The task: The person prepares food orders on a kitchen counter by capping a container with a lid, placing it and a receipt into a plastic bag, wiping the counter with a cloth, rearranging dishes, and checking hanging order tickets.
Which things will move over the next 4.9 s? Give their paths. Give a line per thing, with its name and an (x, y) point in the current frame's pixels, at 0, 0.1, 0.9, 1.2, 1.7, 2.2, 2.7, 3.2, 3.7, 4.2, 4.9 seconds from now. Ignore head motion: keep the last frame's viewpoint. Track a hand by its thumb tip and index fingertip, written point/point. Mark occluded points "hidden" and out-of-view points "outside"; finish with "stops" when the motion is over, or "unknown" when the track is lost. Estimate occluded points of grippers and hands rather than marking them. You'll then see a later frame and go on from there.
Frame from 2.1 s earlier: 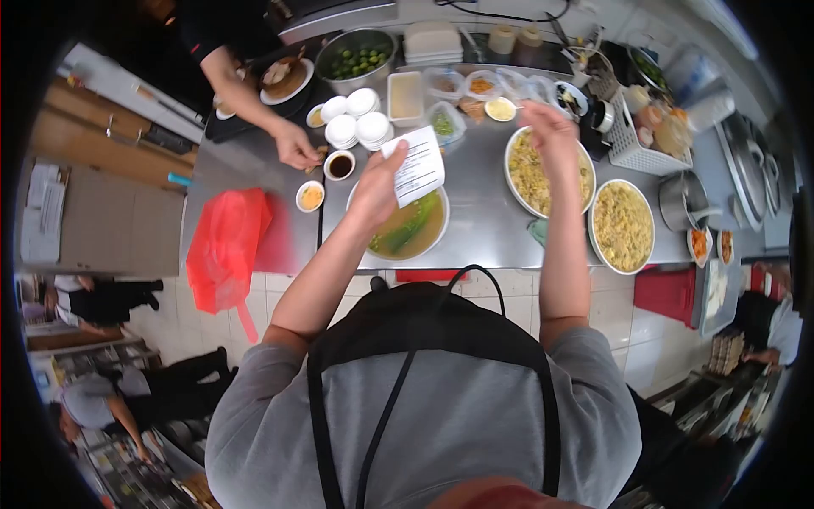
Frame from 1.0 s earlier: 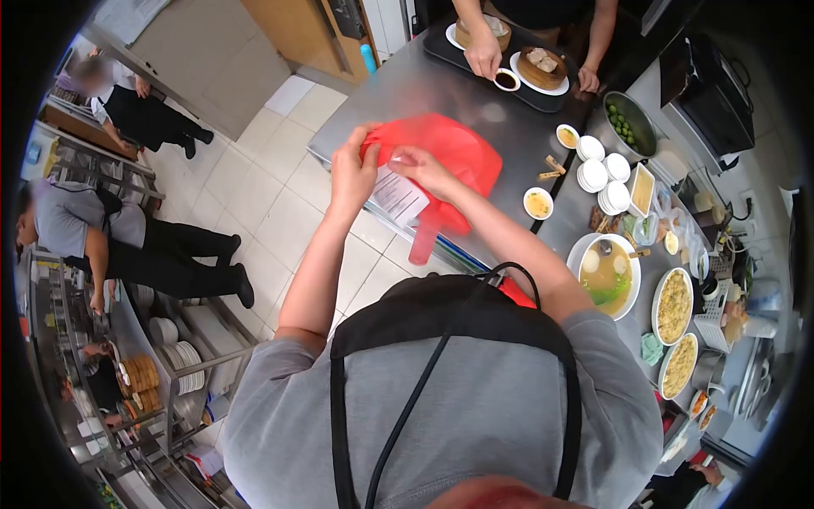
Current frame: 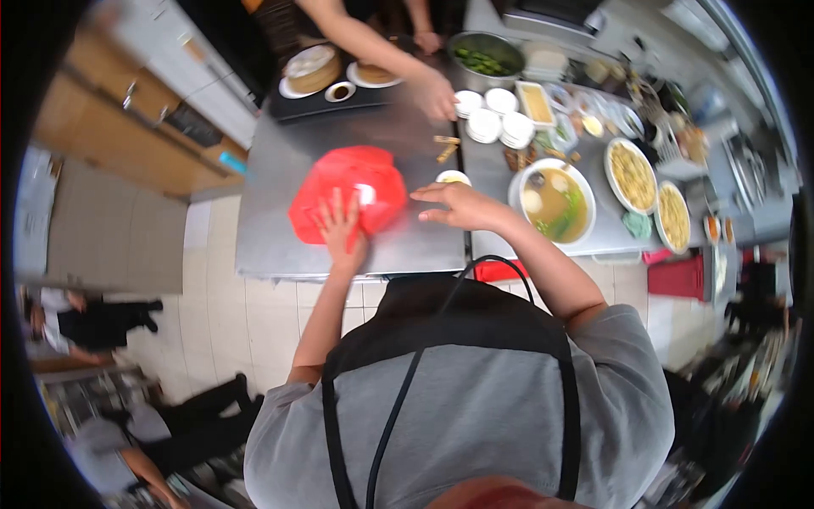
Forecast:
red plastic bag: (347, 195) (337, 173) (328, 131) stops
green cloth: (637, 225) (637, 225) (636, 223) (621, 229) (614, 216) stops
white bowl of fried rice: (631, 176) (631, 176) (631, 176) (631, 176) (631, 176) (631, 176) (637, 189) (682, 217) (633, 191) stops
order ticket with pen marks: hidden hidden hidden hidden hidden hidden (746, 80) (746, 80) (746, 80) (746, 80) (730, 69)
white order ticket: hidden hidden hidden hidden hidden hidden (731, 62) (731, 62) (731, 62) (731, 62) (712, 53)
left hand: (353, 221)/(354, 192) (342, 198)/(344, 169) (384, 155)/(371, 119) (553, 157)/(556, 128) (655, 186)/(659, 168) (630, 204)/(624, 201) (634, 208)/(626, 200) (667, 238)/(663, 229) (627, 209)/(620, 205) (639, 212)/(627, 201) (673, 199)/(664, 187)
right hand: (425, 216)/(419, 196) (459, 215)/(455, 191) (638, 229)/(642, 224) (627, 238)/(622, 232) (627, 223)/(627, 210) (648, 255)/(644, 251) (677, 214)/(663, 204) (710, 193)/(699, 179) (692, 232)/(683, 231) (736, 95)/(725, 80) (719, 74)/(709, 66)

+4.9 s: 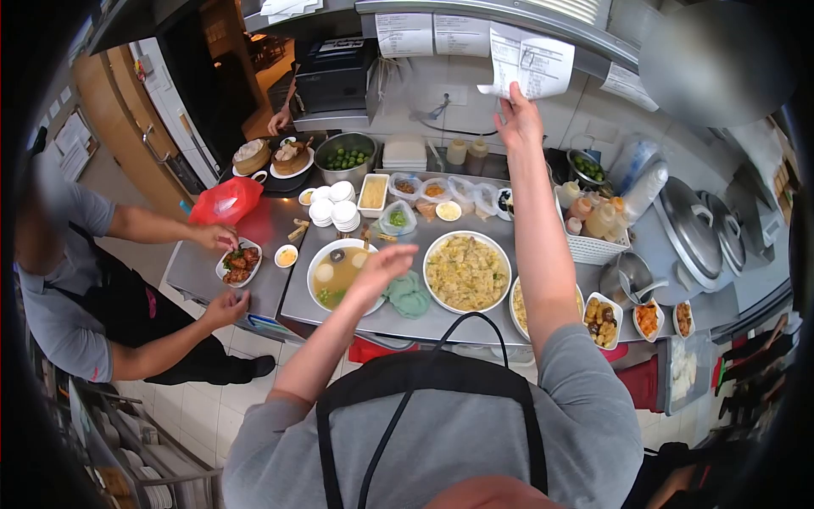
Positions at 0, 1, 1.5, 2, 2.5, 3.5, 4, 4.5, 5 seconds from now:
order ticket with pen marks: (544, 66) (601, 124) (577, 123) (465, 167) (540, 61) (549, 57) stops
white order ticket: (505, 61) (507, 64) (496, 46) stops
left hand: (411, 260)/(416, 250) (480, 84)/(489, 66) (490, 87)/(477, 64) (438, 167)/(444, 138) (371, 206)/(378, 196) (439, 72)/(438, 52) (430, 60)/(428, 45) (430, 54)/(431, 52) (431, 60)/(432, 59)
right hand: (512, 81)/(515, 83) (571, 124)/(562, 107) (541, 140)/(524, 130) (472, 176)/(476, 149) (543, 80)/(545, 63) (481, 28)/outside (494, 24)/outside (492, 26)/outside (497, 22)/outside

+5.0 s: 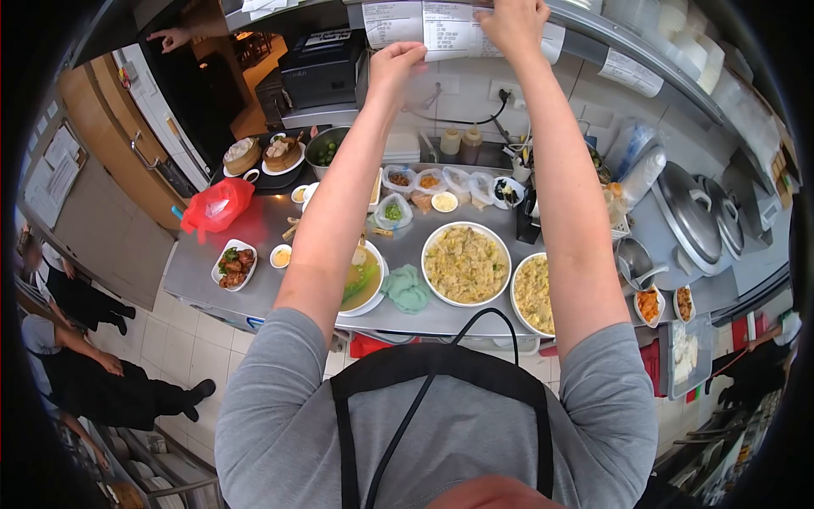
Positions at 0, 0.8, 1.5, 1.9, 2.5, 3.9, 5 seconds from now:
square plate of fried chicken: (234, 265) (234, 265) (234, 265) (234, 265) (234, 265) (240, 265) (379, 258)
left hand: (422, 49)/(423, 47) (424, 43)/(431, 41) (427, 37)/(432, 34) (426, 31)/(433, 29) (401, 104)/(403, 100) (218, 280)/(223, 272) (338, 264)/(352, 250)
right hand: (492, 8)/outside (492, 9)/outside (496, 9)/outside (494, 10)/outside (477, 9)/outside (419, 288)/(419, 289) (411, 238)/(416, 237)

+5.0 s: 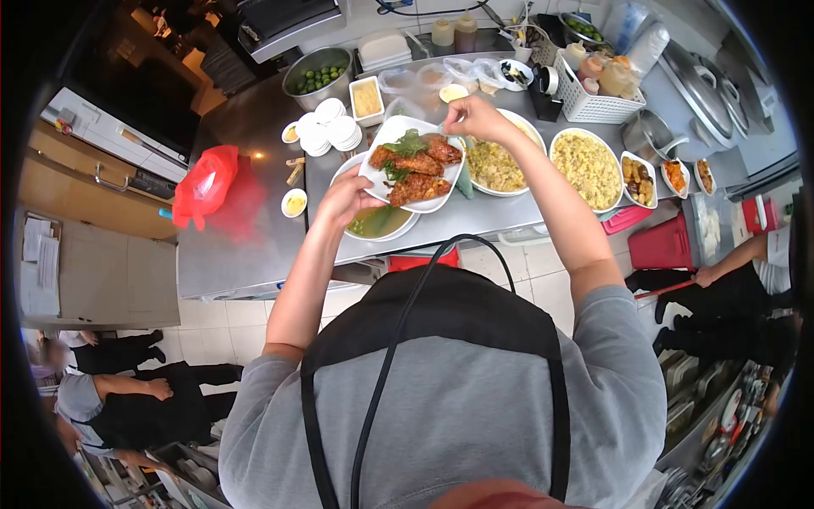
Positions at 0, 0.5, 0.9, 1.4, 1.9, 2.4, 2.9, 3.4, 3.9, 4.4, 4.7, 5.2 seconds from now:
green cloth: (463, 176) (455, 179) (454, 180) (451, 193) (454, 197) (457, 201) stops
square plate of fried chicken: (412, 164) (410, 152) (410, 147) (374, 142) (487, 171) (482, 177) (382, 177) (316, 204) (329, 200) (342, 199) (346, 197) (395, 180)
left hand: (371, 182)/(380, 163) (377, 180)/(384, 163) (375, 174)/(381, 158) (340, 177)/(346, 159) (437, 191)/(444, 176) (436, 195)/(442, 179) (350, 216)/(355, 196) (297, 250)/(295, 229) (307, 246)/(307, 225) (316, 242)/(316, 218) (319, 241)/(320, 217) (358, 213)/(363, 196)
right hand: (446, 131)/(450, 129) (456, 138)/(460, 143) (468, 141)/(462, 137) (457, 213)/(457, 206) (496, 159)/(474, 152) (517, 160)/(498, 153) (452, 183)/(452, 167) outside outside outside outside (499, 118)/(487, 111)

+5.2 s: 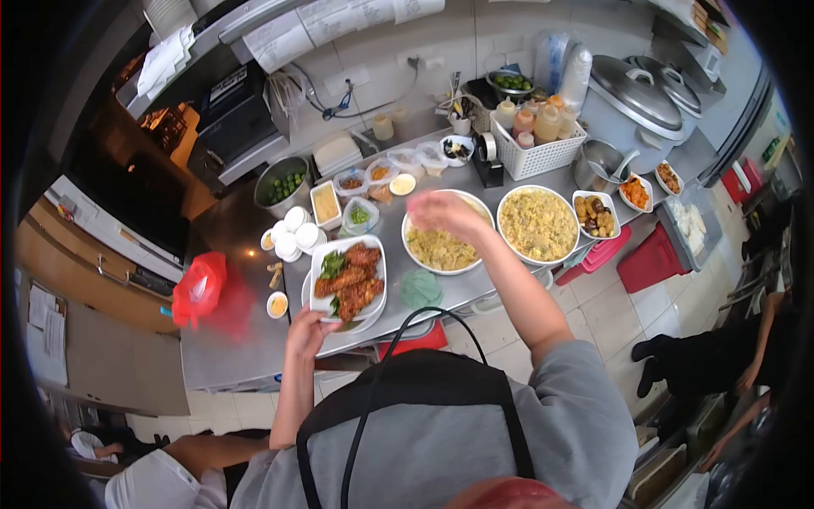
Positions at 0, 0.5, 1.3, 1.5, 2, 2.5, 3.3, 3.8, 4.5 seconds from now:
red plastic bag: (200, 288) (200, 288) (200, 288) (200, 288) (200, 288) (200, 288) (200, 288) (200, 288) (191, 264)
green cloth: (421, 289) (421, 289) (421, 289) (421, 289) (417, 296) (454, 272) stops
white bowl of fried rice: (446, 233) (447, 231) (453, 197) stops
square plate of fried chicken: (347, 281) (345, 222) (401, 220) (404, 232) (390, 237) stops
left hand: (321, 313)/(325, 297) (319, 252)/(323, 237) (368, 228)/(377, 215) (370, 230)/(381, 219) (362, 228)/(366, 225) (266, 72)/(260, 79) (258, 59)/(249, 60) (248, 218)/(237, 208) (209, 269)/(197, 258)
right hand: (420, 211)/(412, 205) (458, 262)/(450, 264) (456, 237)/(445, 241) (459, 240)/(448, 239) (425, 293)/(423, 283) (470, 267)/(466, 260) (469, 262)/(466, 259) (467, 260)/(463, 256) (466, 288)/(470, 276)

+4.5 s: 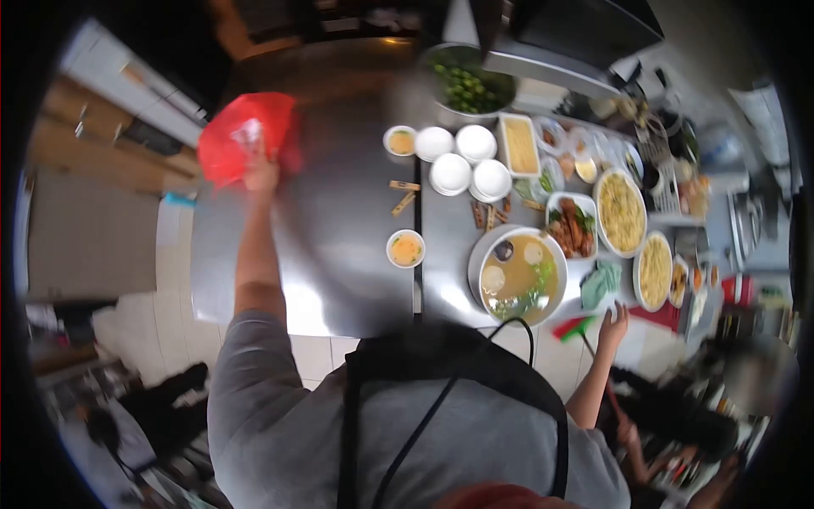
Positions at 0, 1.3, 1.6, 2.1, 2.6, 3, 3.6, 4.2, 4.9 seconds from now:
red plastic bag: (246, 137) (232, 100) stops
white bowl of fried rice: (621, 211) (621, 211) (621, 211) (621, 211) (621, 211) (621, 211) (629, 226) (505, 254) (325, 264)
white bowl of soup: (520, 276) (523, 282) (512, 291) (313, 286) (252, 276) (246, 264) (244, 265) (243, 256) (232, 256)
left hand: (274, 149)/(261, 128) (487, 264)/(493, 256) (460, 283)/(469, 270) (256, 299)/(275, 285) (212, 285)/(222, 271) (205, 293)/(214, 288) (250, 292)/(256, 287) (242, 292)/(246, 287) (223, 286)/(229, 279)
right hand: (610, 310)/(617, 301) (574, 289)/(557, 277) (578, 291)/(559, 272) (362, 268)/(355, 250) (277, 257)/(279, 240) (582, 243)/(587, 228) (635, 259)/(628, 250) (557, 312)/(554, 279) (379, 309)/(371, 287)

